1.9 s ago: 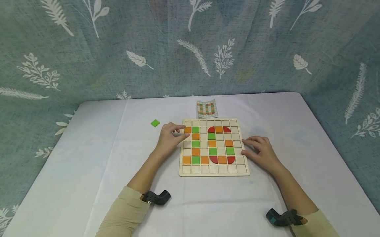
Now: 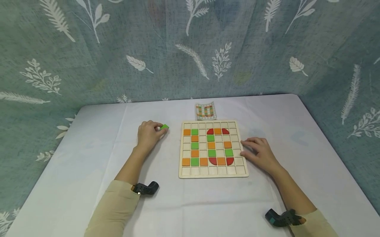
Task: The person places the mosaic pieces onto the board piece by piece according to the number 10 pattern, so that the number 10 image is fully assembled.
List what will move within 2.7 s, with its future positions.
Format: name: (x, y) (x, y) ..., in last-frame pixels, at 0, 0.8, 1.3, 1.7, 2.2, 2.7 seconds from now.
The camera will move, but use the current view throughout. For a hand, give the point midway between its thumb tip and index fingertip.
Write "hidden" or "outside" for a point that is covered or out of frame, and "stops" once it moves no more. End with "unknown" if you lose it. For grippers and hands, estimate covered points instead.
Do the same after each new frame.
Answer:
green square mosaic tile: (164, 127) (189, 125) (205, 131) (220, 137) (226, 138) (227, 138)
left hand: (159, 128) (182, 126) (199, 131) (214, 137) (221, 138) (219, 137)

